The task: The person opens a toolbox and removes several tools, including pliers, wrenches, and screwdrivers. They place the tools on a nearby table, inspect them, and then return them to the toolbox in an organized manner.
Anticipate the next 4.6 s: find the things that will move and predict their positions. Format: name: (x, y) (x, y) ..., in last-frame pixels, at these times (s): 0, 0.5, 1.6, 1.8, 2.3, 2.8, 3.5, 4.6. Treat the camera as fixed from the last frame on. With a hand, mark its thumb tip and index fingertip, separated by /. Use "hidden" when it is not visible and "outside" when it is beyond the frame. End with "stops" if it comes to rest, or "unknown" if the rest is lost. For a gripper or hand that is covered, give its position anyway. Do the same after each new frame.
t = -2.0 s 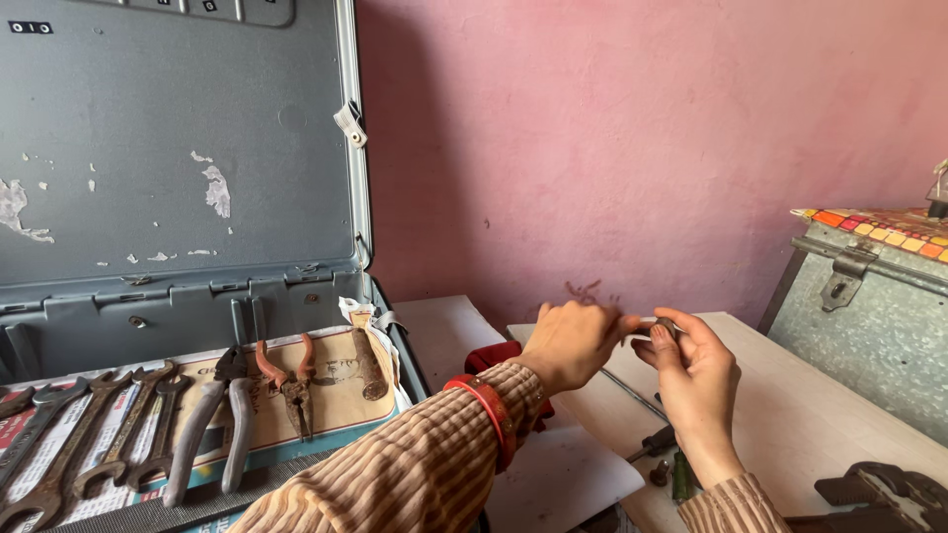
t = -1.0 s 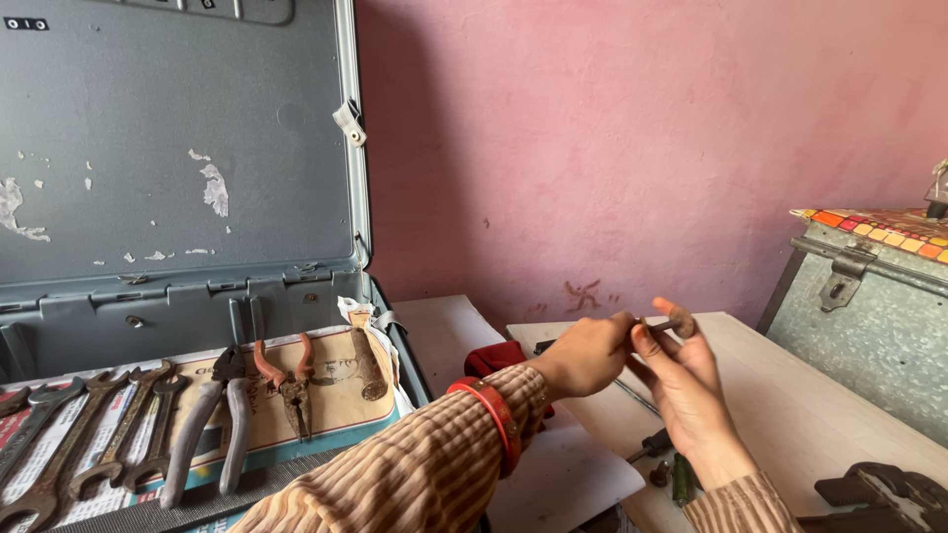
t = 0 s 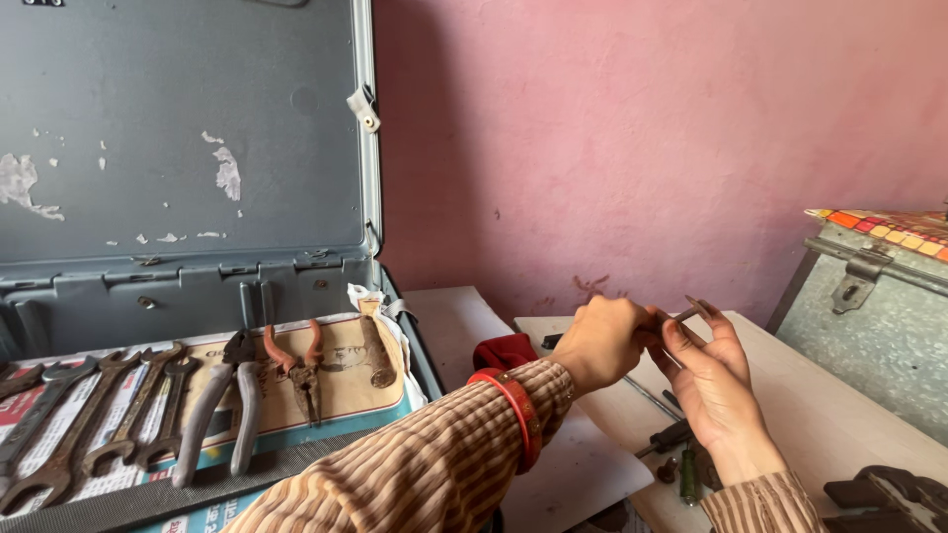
rusty bolt with washer: (680, 315) (675, 321) (658, 325) (664, 337) (667, 324) (651, 322) (661, 327) (661, 342)
left hand: (644, 334)/(662, 327) (628, 340)/(640, 332) (620, 337)/(637, 320) (631, 342)/(636, 324) (642, 340)/(644, 322) (640, 336)/(617, 336) (649, 329)/(648, 322) (646, 349)/(655, 335)
right hand: (673, 325)/(690, 302) (673, 324)/(685, 311) (681, 315)/(653, 332) (682, 318)/(658, 358) (675, 313)/(661, 357) (679, 319)/(646, 354) (693, 314)/(645, 351) (682, 330)/(667, 367)

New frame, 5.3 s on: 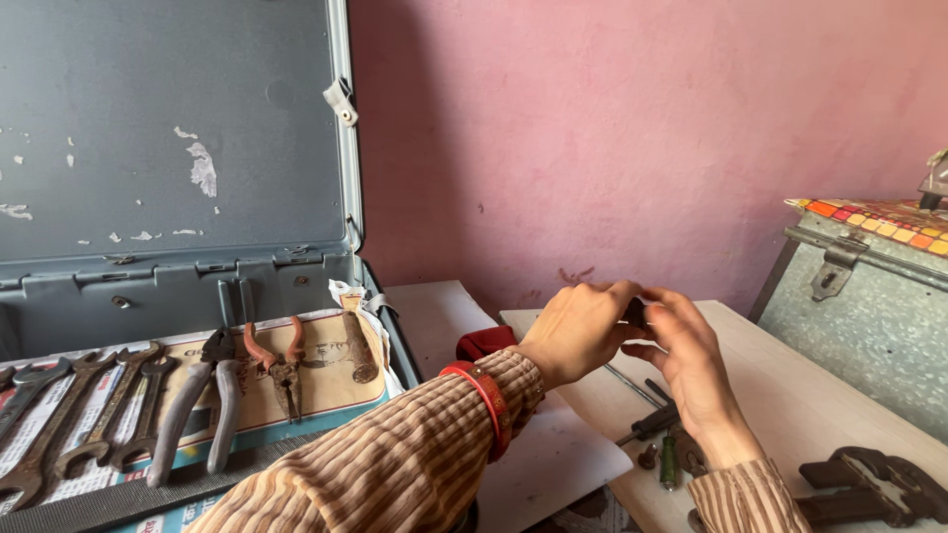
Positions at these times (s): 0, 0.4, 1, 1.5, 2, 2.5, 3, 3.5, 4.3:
rusty bolt with washer: (635, 312) (640, 300) (632, 304) (587, 300) (534, 296) (369, 275) (337, 328) (339, 337) (334, 340)
left hand: (632, 327)/(636, 295) (606, 316)/(625, 302) (603, 324)/(614, 312) (639, 328)/(627, 302) (550, 321)/(521, 263) (416, 294)/(406, 287) (345, 347)/(337, 300) (383, 379)/(346, 314) (362, 328)/(349, 276)
right hand: (662, 309)/(639, 298) (654, 312)/(650, 286) (651, 310)/(638, 295) (651, 308)/(634, 295) (563, 285)/(550, 280) (399, 265)/(388, 262) (355, 301)/(350, 293) (355, 295)/(353, 296) (414, 286)/(428, 232)

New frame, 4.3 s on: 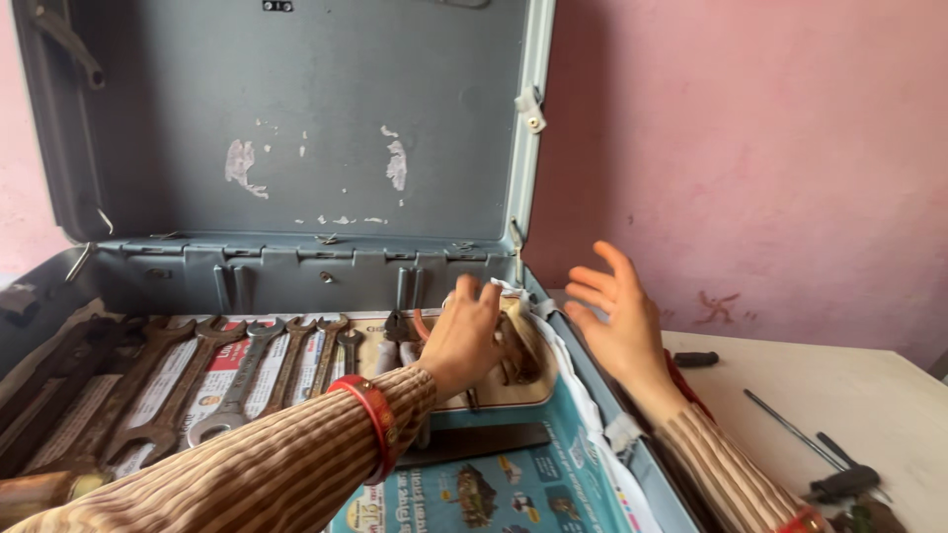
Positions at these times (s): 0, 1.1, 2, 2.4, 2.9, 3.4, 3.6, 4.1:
black-handled screwdriver: (814, 474) (814, 474) (814, 474) (837, 451) (830, 331) (817, 307) (840, 317) (766, 326)
left hand: (516, 334)/(505, 282) (780, 395)/(791, 373) (844, 431)/(800, 418) (801, 474)/(787, 454) (858, 366)/(800, 348) (838, 327)/(792, 322) (840, 346)/(814, 322) (768, 353)/(740, 311)
right hand: (572, 300)/(590, 249) (811, 386)/(806, 356) (839, 472)/(828, 441) (831, 475)/(820, 442) (834, 393)/(821, 364) (859, 366)/(840, 357) (852, 341)/(805, 345) (784, 333)/(795, 297)

